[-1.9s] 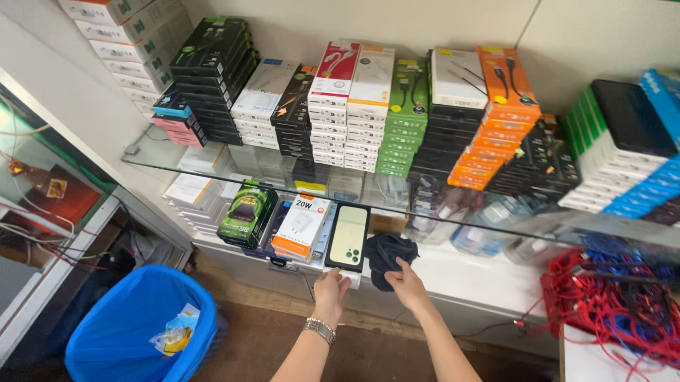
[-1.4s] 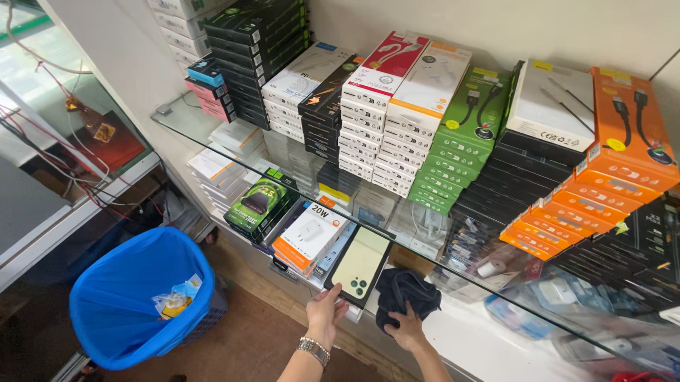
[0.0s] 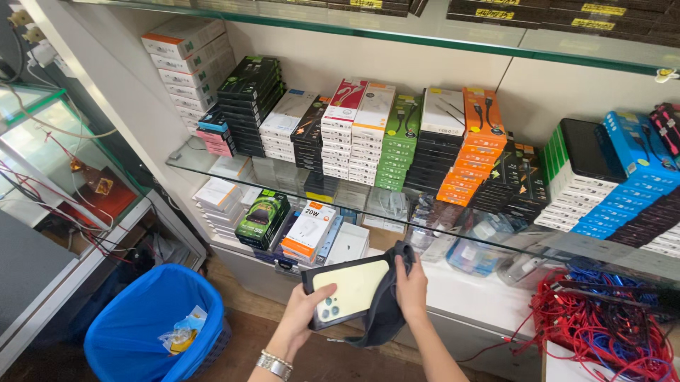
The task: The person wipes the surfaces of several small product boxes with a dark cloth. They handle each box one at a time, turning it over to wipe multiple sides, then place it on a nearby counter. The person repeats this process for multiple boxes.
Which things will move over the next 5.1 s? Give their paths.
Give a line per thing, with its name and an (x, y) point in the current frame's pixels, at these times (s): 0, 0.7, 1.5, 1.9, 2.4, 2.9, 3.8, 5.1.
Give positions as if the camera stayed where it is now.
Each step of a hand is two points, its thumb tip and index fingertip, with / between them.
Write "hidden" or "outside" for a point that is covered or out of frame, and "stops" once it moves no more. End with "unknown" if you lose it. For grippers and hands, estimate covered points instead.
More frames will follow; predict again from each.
black iPhone box with gold phone picture: (348, 290) (365, 288) (357, 270) (366, 278) (350, 263) (345, 278) (343, 280) (345, 299)
dark cleaning cloth: (387, 302) (384, 275) (392, 259) (393, 267) (373, 306) (384, 267) (383, 301) (362, 264)
left hand: (334, 287)/(336, 281) (361, 308)/(355, 276) (357, 281)/(351, 264) (370, 283)/(363, 259) (336, 249)/(332, 240) (337, 262)/(340, 260) (310, 270)/(323, 267) (329, 261)/(358, 262)
right hand: (400, 256)/(408, 250) (396, 245)/(381, 249) (398, 240)/(383, 242) (406, 235)/(393, 235) (397, 264)/(392, 259) (372, 263)/(373, 259) (403, 253)/(390, 252) (346, 272)/(352, 254)

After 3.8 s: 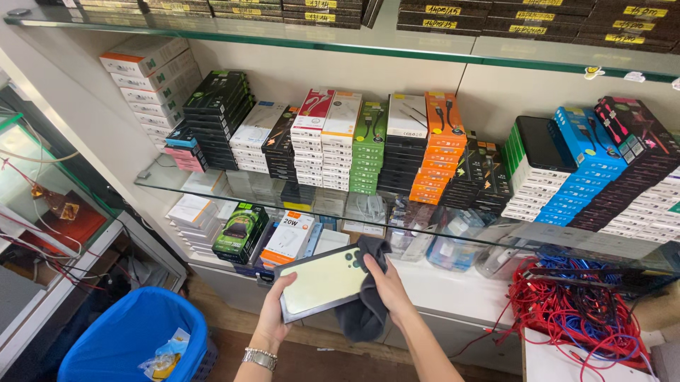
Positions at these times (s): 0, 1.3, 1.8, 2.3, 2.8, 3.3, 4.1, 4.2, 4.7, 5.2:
black iPhone box with gold phone picture: (323, 282) (325, 300) (315, 270) (327, 253) (324, 265) (340, 277) (390, 287) (399, 297) outside outside
dark cleaning cloth: (365, 300) (342, 266) (333, 303) (345, 286) (359, 299) (370, 273) stops
left hand: (291, 276)/(304, 272) (308, 265)/(337, 264) (295, 257)/(325, 257) (319, 248)/(337, 251) (303, 241)/(325, 242) (321, 255)/(341, 265) (366, 262)/(374, 271) (378, 268)/(387, 279) (454, 365)/(460, 364) outside
right hand: (380, 251)/(368, 252) (325, 274)/(330, 256) (325, 315)/(329, 303) (342, 289)/(344, 286) (356, 303)/(362, 304) (368, 248)/(379, 250) (402, 281)/(403, 287) (418, 288)/(413, 296) outside outside

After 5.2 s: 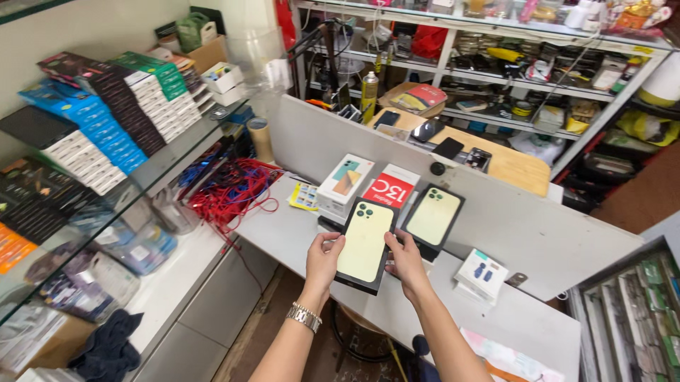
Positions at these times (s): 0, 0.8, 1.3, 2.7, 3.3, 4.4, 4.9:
black iPhone box with gold phone picture: (365, 244) (435, 213) (438, 208) hidden hidden hidden hidden
dark cleaning cloth: (108, 346) (108, 346) (108, 346) (108, 346) (108, 346) (96, 339) outside
white iPhone box with green logo: (48, 376) (48, 376) (48, 376) (48, 376) outside outside outside
left hand: (343, 238)/(341, 237) (406, 209)/(404, 203) (362, 207)/(363, 203) outside outside outside outside
right hand: (387, 235)/(390, 231) (440, 214)/(463, 194) (383, 204)/(380, 199) (108, 375)/(106, 375) (115, 374)/(118, 374) (108, 335)/(102, 318) outside/(30, 355)

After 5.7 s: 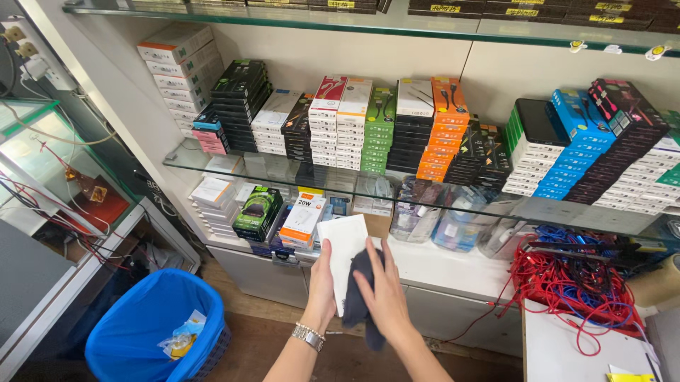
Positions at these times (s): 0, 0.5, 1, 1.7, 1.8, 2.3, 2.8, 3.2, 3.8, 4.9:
dark cleaning cloth: (363, 294) (380, 260) (379, 298) (404, 292) (392, 270) (404, 272) (377, 293) (426, 279) (389, 302) (411, 260)
white iPhone box with green logo: (344, 258) (362, 266) (361, 269) (355, 246) (357, 244) (361, 284) (351, 245) (356, 253) (359, 255) (369, 279)
left hand: (325, 242)/(345, 242) (344, 240)/(363, 243) (342, 247)/(364, 251) (327, 222)/(344, 225) (337, 225)/(353, 226) (356, 240)/(377, 256) (345, 247)/(347, 240) (344, 246)/(343, 236) (344, 233)/(348, 230) (355, 246)/(360, 251)
right hand: (354, 269)/(368, 233) (381, 240)/(404, 212) (378, 245)/(401, 219) (412, 276)/(420, 248) (365, 286)/(373, 250) (394, 255)/(399, 222) (380, 263)/(407, 239) (446, 243)/(433, 240) (393, 269)/(404, 244) (418, 232)/(413, 230)

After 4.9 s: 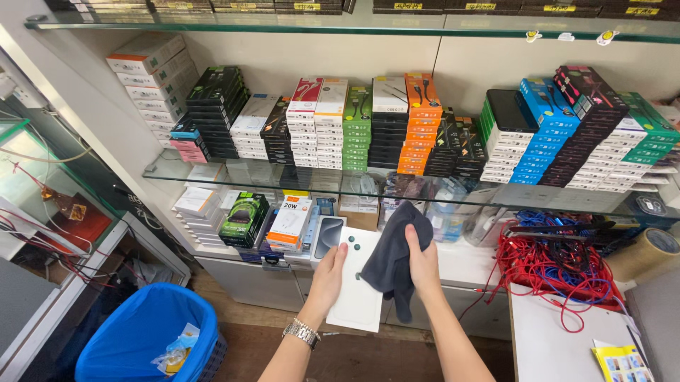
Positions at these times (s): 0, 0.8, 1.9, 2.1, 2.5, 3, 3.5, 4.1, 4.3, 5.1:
dark cleaning cloth: (397, 257) (404, 265) (370, 289) (371, 281) (361, 289) (354, 287) (362, 290) (366, 266) (354, 256) (355, 293)
white iPhone box with green logo: (358, 278) (367, 261) (348, 239) (332, 245) (349, 244) (335, 243) (337, 249) (333, 253) (334, 259) (334, 261)
left hand: (341, 247)/(347, 251) (369, 272)/(362, 245) (347, 235)/(340, 218) (324, 224)/(296, 233) (326, 234)/(344, 223) (331, 225)/(351, 232) (312, 222)/(343, 221) (310, 220)/(346, 219) (315, 217)/(350, 219) (305, 219)/(340, 220)
right hand: (402, 229)/(397, 227) (402, 237)/(391, 231) (371, 264)/(371, 256) (370, 273)/(378, 259) (354, 259)/(366, 233) (345, 271)/(356, 248) (355, 296)/(358, 267) (351, 296)/(354, 262) (338, 279)/(344, 240) (359, 320)/(352, 286)

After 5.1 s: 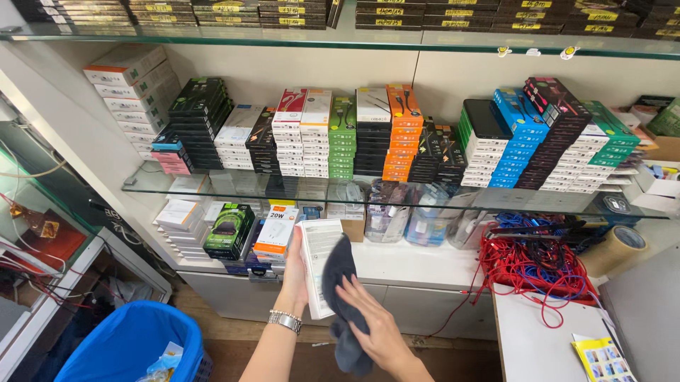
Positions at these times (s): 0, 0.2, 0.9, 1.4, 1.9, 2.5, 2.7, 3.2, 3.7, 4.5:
dark cleaning cloth: (344, 297) (380, 308) (363, 317) (355, 303) (362, 307) (385, 269) (379, 285) (382, 276) (384, 280) (361, 271)
white iPhone box with green logo: (322, 266) (328, 266) (322, 252) (340, 272) (349, 275) (349, 302) (349, 308) (347, 304) (354, 265) (321, 243)
left hand: (292, 226)/(326, 226) (290, 233)/(336, 234) (314, 220)/(309, 217) (336, 243)/(359, 249) (344, 243)/(360, 240) (353, 282)/(359, 271) (353, 289)/(360, 274) (356, 290)/(362, 274) (361, 281)/(358, 251) (306, 236)/(327, 234)
right hand: (350, 324)/(341, 291) (395, 277)/(378, 275) (363, 289)/(357, 295) (356, 281)/(361, 259) (365, 264)/(354, 256) (386, 239)/(374, 243) (356, 260)/(357, 247) (373, 239)/(368, 241) (395, 244)/(384, 244) (330, 296)/(334, 262)

